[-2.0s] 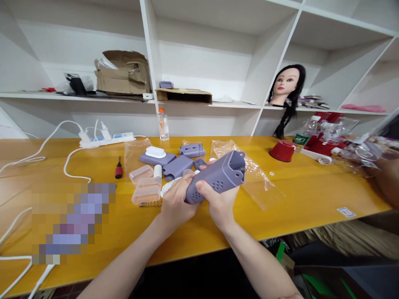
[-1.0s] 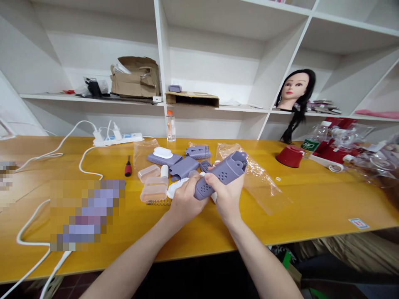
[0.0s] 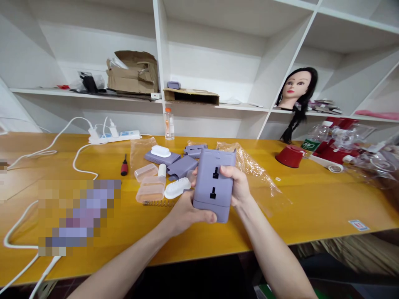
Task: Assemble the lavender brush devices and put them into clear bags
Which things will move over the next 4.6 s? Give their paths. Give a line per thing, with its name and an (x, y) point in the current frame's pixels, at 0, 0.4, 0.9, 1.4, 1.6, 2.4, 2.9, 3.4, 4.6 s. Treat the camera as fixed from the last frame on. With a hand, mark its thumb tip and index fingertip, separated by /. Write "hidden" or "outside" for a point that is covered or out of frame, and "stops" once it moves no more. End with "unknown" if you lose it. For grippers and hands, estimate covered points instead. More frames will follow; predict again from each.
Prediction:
large lavender brush housing with two slots: (214, 184) (218, 185) (209, 178) (202, 171) (203, 171) (203, 195) (190, 165) (190, 181) (187, 186)
left hand: (216, 218)/(216, 205) (214, 219)/(213, 206) (212, 207)/(211, 194) (208, 199)/(209, 186) (210, 198)/(207, 184) (188, 181)/(194, 171) (199, 183)/(201, 175) (189, 181)/(200, 173) (178, 186)/(198, 174)
right hand: (220, 168)/(200, 166) (225, 173)/(203, 167) (222, 156)/(201, 159) (223, 183)/(219, 169) (220, 188)/(221, 171) (198, 203)/(214, 171) (199, 194)/(205, 177) (191, 207)/(191, 198) (192, 217)/(188, 203)

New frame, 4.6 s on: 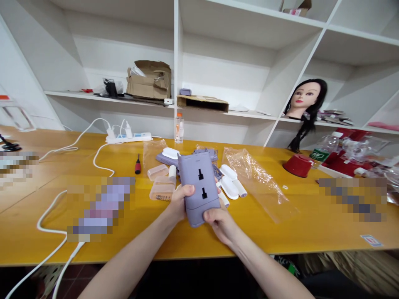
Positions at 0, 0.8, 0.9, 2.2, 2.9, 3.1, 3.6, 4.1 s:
large lavender brush housing with two slots: (200, 187) (193, 180) (191, 178) (197, 172) (198, 182) (197, 182) (193, 185) (195, 185)
left hand: (193, 186)/(211, 176) (187, 171)/(205, 170) (187, 170)/(202, 168) (201, 174)/(197, 170) unknown
right hand: (204, 216)/(200, 203) (205, 201)/(206, 197) (205, 198)/(203, 194) (200, 199)/(202, 189) (200, 207)/(201, 201) (200, 210)/(202, 202) (199, 216)/(194, 200) (198, 218)/(192, 199)

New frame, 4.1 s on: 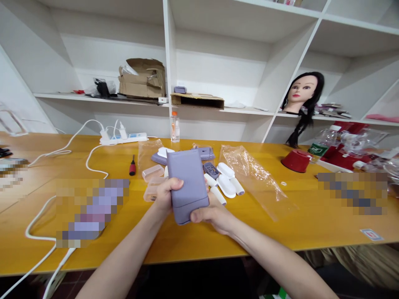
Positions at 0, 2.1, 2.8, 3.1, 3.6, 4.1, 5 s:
large lavender brush housing with two slots: (188, 185) (184, 186) (205, 164) (203, 165) (205, 168) (225, 176) (233, 178)
right hand: (191, 220)/(185, 200) (193, 223)/(189, 207) (204, 189)/(203, 186) (206, 182)/(203, 192) (207, 183)/(222, 158) (211, 180)/(218, 166) (237, 183)/(222, 161)

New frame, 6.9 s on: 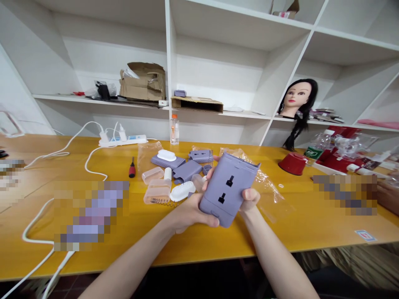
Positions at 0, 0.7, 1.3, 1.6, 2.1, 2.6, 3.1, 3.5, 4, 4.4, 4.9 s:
large lavender brush housing with two slots: (228, 189) (220, 183) (223, 186) (225, 183) (220, 185) (218, 180) (199, 168) (207, 170) (207, 168) (222, 175) (223, 177)
left hand: (219, 225)/(225, 200) (221, 211)/(219, 199) (218, 222)/(217, 211) (223, 212)/(218, 200) (220, 218)/(218, 209) (217, 207)/(215, 197) (208, 191)/(206, 181) (214, 202)/(214, 187) (205, 191)/(198, 180) (201, 187)/(200, 171) (201, 189)/(202, 177)
right hand: (241, 191)/(214, 168) (225, 179)/(212, 166) (230, 194)/(211, 171) (228, 184)/(215, 168) (225, 178)/(211, 169) (229, 168)/(212, 163) (217, 176)/(207, 167) (218, 174)/(208, 169) (214, 181)/(220, 159) (203, 179)/(218, 165) (201, 183)/(217, 165)

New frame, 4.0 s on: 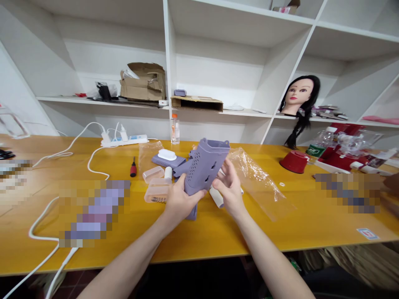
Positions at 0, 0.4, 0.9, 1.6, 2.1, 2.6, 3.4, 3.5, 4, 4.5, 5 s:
large lavender brush housing with two slots: (206, 167) (221, 174) (222, 176) (223, 178) (227, 174) (229, 179) (219, 172) (219, 175) (217, 179) (222, 181) (225, 182)
left hand: (205, 189)/(198, 179) (201, 185)/(199, 170) (201, 188)/(201, 175) (199, 190)/(201, 177) (211, 201)/(202, 167) (202, 201)/(210, 177) (203, 197)/(203, 185) (205, 200)/(205, 183) (214, 210)/(213, 194) (209, 211)/(208, 202) (214, 214)/(212, 204)
right hand: (213, 179)/(219, 157) (201, 178)/(217, 163) (199, 181)/(216, 164) (201, 184)/(216, 162) (213, 182)/(217, 162) (225, 194)/(208, 173) (225, 180)/(210, 164) (224, 179)/(211, 161) (226, 185)/(207, 165) (228, 184)/(212, 165) (231, 189)/(213, 161)

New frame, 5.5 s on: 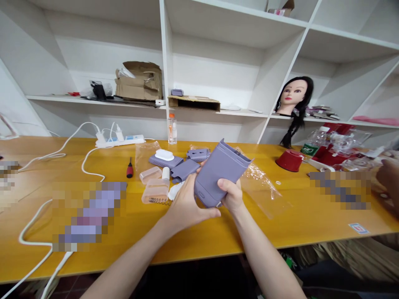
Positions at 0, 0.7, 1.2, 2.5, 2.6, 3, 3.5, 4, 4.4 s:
large lavender brush housing with two slots: (221, 174) (221, 174) (222, 174) (213, 171) (212, 173) (212, 175) (204, 201) (196, 192) (197, 196)
left hand: (219, 211)/(205, 173) (216, 204)/(202, 174) (210, 205)/(215, 184) (194, 175)/(202, 178) (206, 187)/(202, 177) (209, 193)/(205, 180) (197, 178)/(201, 178) (191, 172)/(194, 168) (193, 177)/(205, 169)
right hand: (217, 181)/(212, 161) (215, 182)/(211, 161) (230, 172)/(215, 156) (209, 167)/(218, 164) (206, 168)/(219, 163) (213, 190)/(213, 177) (211, 225)/(209, 195) (197, 219)/(197, 213) (198, 229)/(195, 213)

